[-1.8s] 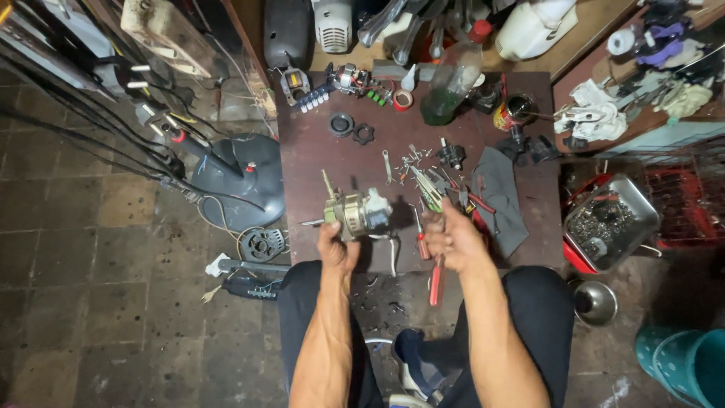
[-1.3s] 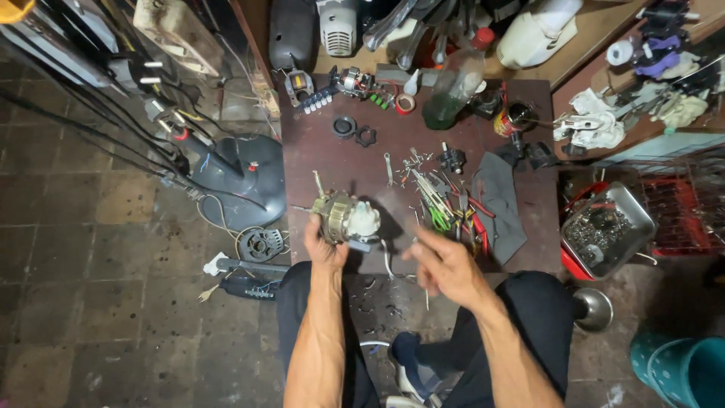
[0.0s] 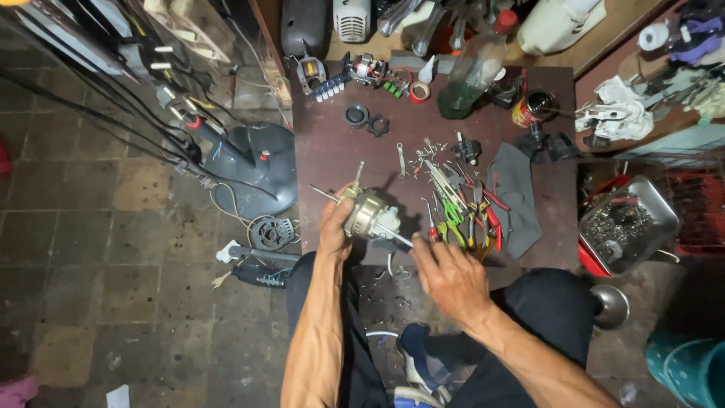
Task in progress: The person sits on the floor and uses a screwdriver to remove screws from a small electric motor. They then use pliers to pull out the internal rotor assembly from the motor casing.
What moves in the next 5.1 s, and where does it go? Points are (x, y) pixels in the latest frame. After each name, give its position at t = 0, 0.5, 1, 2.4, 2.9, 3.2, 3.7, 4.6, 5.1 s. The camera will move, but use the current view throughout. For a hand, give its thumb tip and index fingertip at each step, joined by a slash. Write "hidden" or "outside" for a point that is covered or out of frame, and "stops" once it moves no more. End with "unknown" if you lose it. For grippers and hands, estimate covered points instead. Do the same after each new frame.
small metal electric motor: (365, 216) (366, 214) (376, 217) (385, 221) (386, 219) (384, 217) (386, 221) (379, 222) (373, 218)
long red-handled screwdriver: (406, 241) (414, 226) (438, 236) (455, 233) (456, 234) (456, 233) (444, 231) (449, 240) (442, 242)
white plastic gearbox: (386, 222) (386, 215) (396, 218) (405, 221) (405, 220) (403, 217) (401, 219) (397, 223) (393, 222)
left hand: (351, 202)/(355, 185) (354, 192)/(355, 192) (365, 196)/(365, 196) (373, 197)/(371, 200) (370, 197)/(370, 200) (372, 194)/(373, 198) (378, 197)/(378, 202) (370, 200)/(360, 202) (384, 208)/(358, 210)
right hand: (416, 258)/(414, 241) (420, 236)/(429, 233) (417, 237)/(421, 238) (421, 233)/(428, 226) (422, 231)/(428, 225) (419, 234)/(421, 238) (408, 230)/(406, 221) (431, 187)/(438, 202) (424, 217)/(425, 210)

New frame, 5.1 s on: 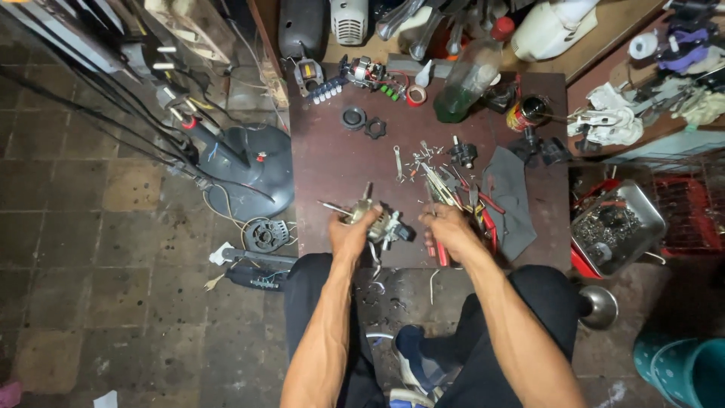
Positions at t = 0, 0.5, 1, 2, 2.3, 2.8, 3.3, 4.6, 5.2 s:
small metal electric motor: (372, 220) (373, 221) (371, 223) (357, 213) (368, 220) (374, 230) stops
long red-handled screwdriver: (439, 244) (408, 210) (410, 239) stops
yellow and black pliers: hidden (473, 225) (474, 206) (402, 215) (404, 235) (399, 277) (403, 276) (410, 273) (406, 270)
white plastic gearbox: (391, 224) (394, 233) (393, 235) hidden hidden hidden (358, 214) stops
left hand: (383, 210)/(355, 212) (333, 217)/(335, 224) (319, 197)/(324, 205) (333, 222)/(330, 217) (368, 248)/(366, 242) (393, 271)/(389, 267) (394, 275)/(395, 270) (400, 272)/(406, 276) (400, 272)/(404, 274)
right hand: (422, 219)/(422, 212) (404, 224)/(401, 213) (467, 226)/(493, 211) (377, 214)/(390, 225) (393, 244)/(398, 247) (400, 297)/(408, 266) (410, 303)/(415, 286) (426, 294)/(422, 258) (425, 300)/(426, 281)

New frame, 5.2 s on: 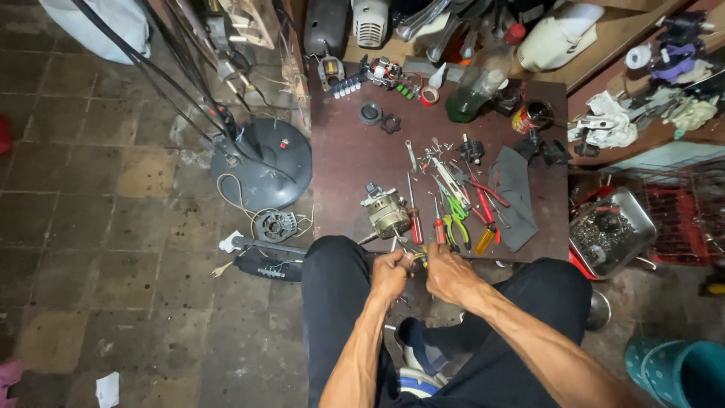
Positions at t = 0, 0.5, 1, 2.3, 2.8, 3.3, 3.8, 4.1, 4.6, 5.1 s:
small metal electric motor: (387, 214) (402, 214) (402, 215) (406, 214) (406, 202) (402, 214) (402, 215) (407, 219) (420, 219) (418, 224)
yellow and black pliers: (417, 255) (440, 235) (454, 185) (483, 198) stops
white plastic gearbox: (374, 198) (395, 194) (395, 196) (398, 196) (401, 193) (415, 192) (419, 195) (423, 199) (432, 200) (431, 206)
left hand: (410, 259)/(414, 261) (411, 260)/(411, 254) (412, 260)/(410, 253) (416, 232)/(389, 207) (441, 222)/(386, 198) (419, 239)/(399, 196) (417, 243)/(403, 198) (414, 250)/(407, 202) (436, 255)/(421, 202) (426, 257)/(417, 205)
right hand: (435, 283)/(435, 266) (445, 259)/(442, 241) (453, 207)/(465, 180) (576, 323)/(463, 253) (473, 269)/(455, 256) (419, 177)/(415, 174) (416, 191)/(415, 179) (416, 199)/(414, 182) (423, 204)/(412, 187) (421, 205)/(412, 194)

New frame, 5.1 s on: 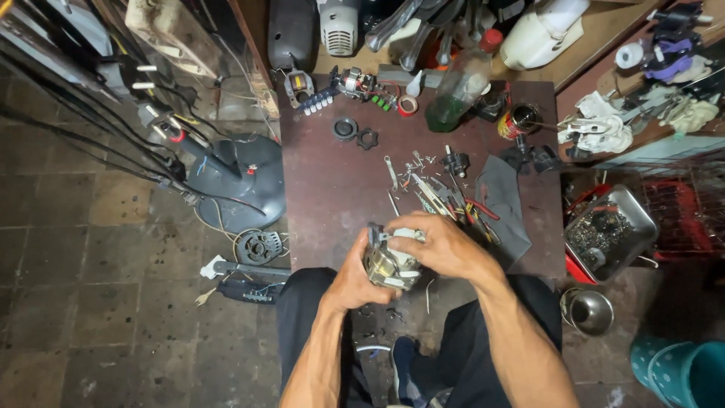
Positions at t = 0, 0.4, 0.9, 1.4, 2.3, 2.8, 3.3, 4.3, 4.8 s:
small metal electric motor: (391, 263) (389, 261) (387, 263) (381, 252) (368, 245) (342, 231) (341, 229) (361, 229) (345, 236)
white plastic gearbox: (404, 241) (406, 240) (398, 243) (396, 229) (450, 192) (421, 145) (401, 123) stops
left hand: (402, 299)/(390, 238) (396, 295)/(390, 237) (387, 273)/(386, 233) (360, 226)/(373, 227) (336, 222)/(353, 228) (312, 216)/(329, 210) (313, 215)/(326, 211) (333, 213)/(356, 211) (323, 219)/(340, 219)
right hand: (392, 242)/(383, 229) (397, 238)/(388, 226) (381, 242)/(373, 230) (379, 228)/(382, 215) (464, 169)/(433, 177) (409, 141)/(429, 127) (397, 134)/(405, 117) (403, 253)/(405, 239) (456, 250)/(456, 244)

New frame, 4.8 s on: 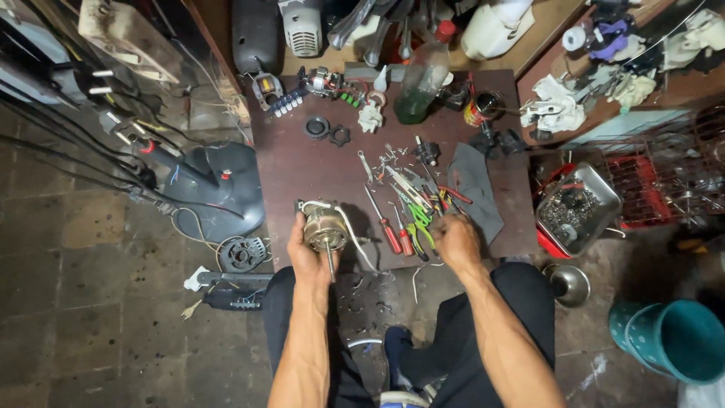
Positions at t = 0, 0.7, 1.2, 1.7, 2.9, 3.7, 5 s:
small metal electric motor: (324, 228) (327, 219) (331, 219) (329, 219) (332, 217) (332, 216) (339, 219)
left hand: (301, 213)/(317, 212) (286, 213)/(340, 205) (320, 218)/(319, 218) (347, 218)/(322, 214) (343, 212)/(321, 208) (324, 207)/(311, 208) (326, 208)/(320, 212)
right hand: (434, 235)/(434, 229) (448, 202)/(449, 191) (455, 198)/(457, 190) (455, 193)/(453, 185) (385, 260)/(388, 260) (370, 240)/(370, 239) (375, 241)/(377, 242)

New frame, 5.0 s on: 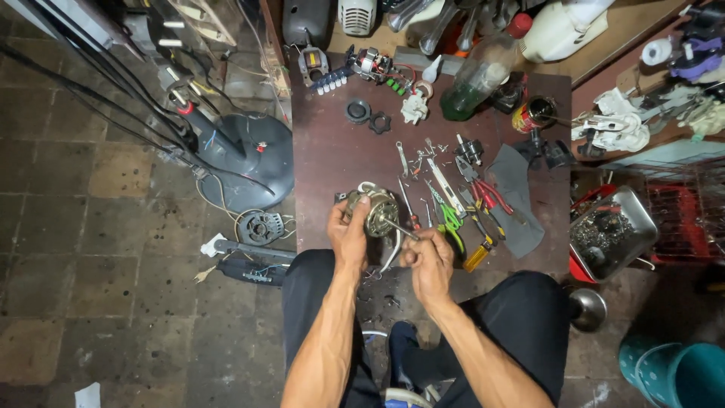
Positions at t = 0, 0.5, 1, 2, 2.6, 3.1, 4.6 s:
small metal electric motor: (375, 212) (365, 209) (372, 210) (364, 209) (369, 207) (358, 205) (369, 215)
left hand: (364, 199)/(357, 201) (342, 196)/(344, 205) (352, 194)/(352, 204) (353, 198)/(345, 200) (379, 212)/(353, 199) (364, 204)/(340, 198) (363, 202)/(352, 206)
right hand: (411, 241)/(412, 242) (419, 248)/(412, 254) (407, 235)/(412, 224) (422, 249)/(427, 246) (417, 252)/(417, 248) (411, 252)/(414, 238) (429, 232)/(424, 234)

